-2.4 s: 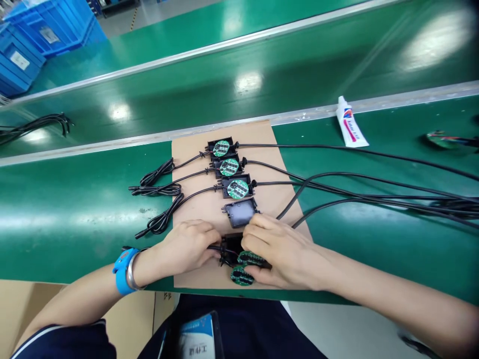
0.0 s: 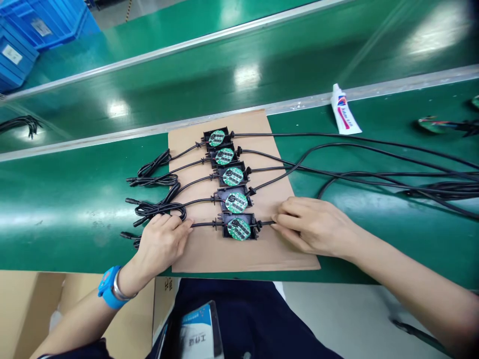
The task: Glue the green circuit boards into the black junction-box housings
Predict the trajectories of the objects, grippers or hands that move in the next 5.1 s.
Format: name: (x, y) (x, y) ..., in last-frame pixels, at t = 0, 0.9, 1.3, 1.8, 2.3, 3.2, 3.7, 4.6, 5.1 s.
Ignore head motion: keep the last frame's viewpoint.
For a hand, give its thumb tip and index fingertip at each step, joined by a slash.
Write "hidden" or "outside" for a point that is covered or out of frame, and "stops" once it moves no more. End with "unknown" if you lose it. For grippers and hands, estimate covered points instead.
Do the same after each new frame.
white glue tube: (344, 112) (293, 116) (208, 173) (215, 197) (229, 209) (214, 117) (217, 114) (229, 105) (230, 101)
left hand: (239, 223)/(243, 215) (285, 197)/(289, 184) (278, 182)/(276, 202) (274, 191)/(279, 200) (278, 193)/(280, 203) (276, 199)/(276, 189) (277, 200)/(277, 191) (278, 201)/(279, 191) (280, 204)/(281, 192)
right hand: (326, 216)/(333, 223) (355, 89)/(350, 115) (275, 183)/(274, 192) (273, 189)/(276, 203) (285, 201)/(257, 194) (229, 87)/(241, 111) (232, 82)/(246, 110) (241, 69)/(253, 102) (242, 73)/(258, 98)

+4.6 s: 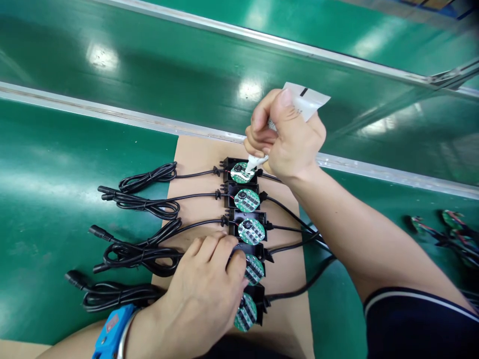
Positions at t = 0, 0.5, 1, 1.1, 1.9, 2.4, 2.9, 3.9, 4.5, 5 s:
white glue tube: (290, 122) (300, 118) (286, 168) (285, 169) (315, 165) (333, 162) (302, 213) (329, 211) (317, 271) (327, 286)
left hand: (294, 268)/(295, 250) (294, 270)/(296, 249) (295, 273)/(296, 246) (294, 273)/(297, 246) (297, 276)/(301, 247) (298, 277)/(302, 247) (297, 276)/(302, 247) (295, 273)/(302, 247) (288, 336)/(306, 305) (290, 318)/(302, 296)
right hand: (347, 71)/(309, 124) (346, 81)/(327, 125) (316, 146)/(311, 174) (317, 148)/(313, 175) (349, 143)/(338, 177) (378, 142)/(352, 176) (350, 198)/(331, 225) (377, 197)/(352, 225) (391, 280)/(355, 291) (381, 295)/(356, 311)

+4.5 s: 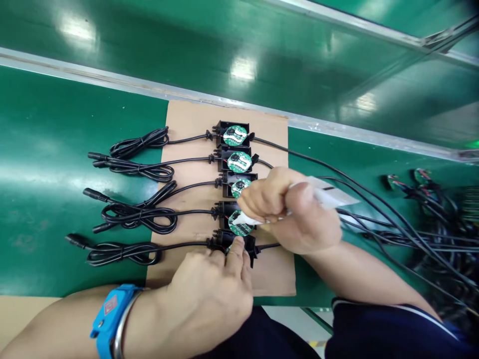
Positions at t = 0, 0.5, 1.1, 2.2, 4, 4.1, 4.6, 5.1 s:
white glue tube: hidden hidden (320, 207) hidden hidden hidden (389, 70) (382, 116)
round green circuit board with black cables: hidden hidden (242, 253) (233, 258) hidden (272, 337) stops
left hand: (280, 274)/(296, 252) (281, 263)/(293, 245) (287, 264)/(292, 246) (272, 316)/(289, 282) outside/(376, 318) (432, 334)/(369, 280) (411, 233)/(386, 184) (245, 244)/(259, 229)
right hand: (364, 183)/(335, 216) (356, 203)/(336, 232) (364, 189)/(342, 218) (360, 283)/(338, 290) unknown

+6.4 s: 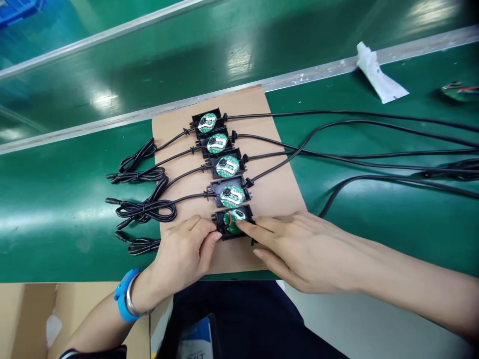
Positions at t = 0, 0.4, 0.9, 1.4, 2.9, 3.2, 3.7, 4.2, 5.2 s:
round green circuit board with black cables: (234, 220) (234, 221) (236, 221) (236, 220) (235, 224) (240, 219) (233, 226) (228, 234) (235, 230)
left hand: (267, 227)/(267, 228) (262, 224)/(267, 222) (266, 224)/(267, 232) (258, 222)/(260, 222) (274, 238)/(289, 232) (279, 242)/(297, 221) (283, 243)/(298, 224) (263, 230)/(273, 219) (255, 195)/(257, 187)
right hand: (308, 240)/(288, 220) (310, 232)/(287, 218) (307, 231)/(287, 220) (308, 232)/(289, 223) (311, 222)/(317, 232) (316, 223)/(319, 233) (312, 218)/(313, 230) (307, 233)/(299, 230) (311, 180)/(303, 179)

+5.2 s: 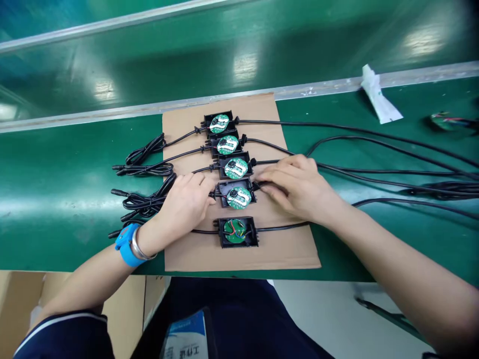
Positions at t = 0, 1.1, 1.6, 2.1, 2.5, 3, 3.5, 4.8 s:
round green circuit board with black cables: (238, 197) (239, 195) (240, 192) (240, 192) (238, 190) (240, 189) stops
left hand: (261, 194)/(264, 186) (269, 193)/(263, 197) (262, 193)/(269, 191) (255, 196)/(261, 201) (253, 200)/(258, 202) (265, 214)/(276, 192) (282, 202)/(287, 203) (283, 207)/(295, 195)

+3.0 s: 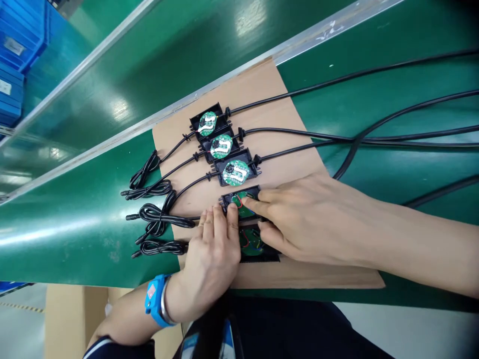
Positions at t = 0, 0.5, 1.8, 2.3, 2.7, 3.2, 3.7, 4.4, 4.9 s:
round green circuit board with black cables: (242, 204) (243, 210) (242, 205) (241, 203) (235, 218) stops
round green circuit board with black cables: (235, 173) (235, 173) (235, 173) (235, 173) (229, 186) (231, 178) (234, 190) (231, 187) (232, 186)
left hand: (273, 228)/(282, 201) (288, 215)/(297, 212) (292, 218)/(305, 201) (294, 222)/(309, 198) (254, 187)/(255, 172) (253, 180)/(247, 197) (262, 183)/(261, 190) (257, 181)/(261, 184) (259, 181)/(264, 181)
right hand: (309, 214)/(301, 204) (327, 215)/(299, 195) (322, 190)/(325, 196) (323, 189)/(327, 201) (313, 161)/(306, 156) (322, 171)/(312, 164) (309, 178)/(296, 182) (286, 181)/(288, 181) (288, 181)/(283, 180)

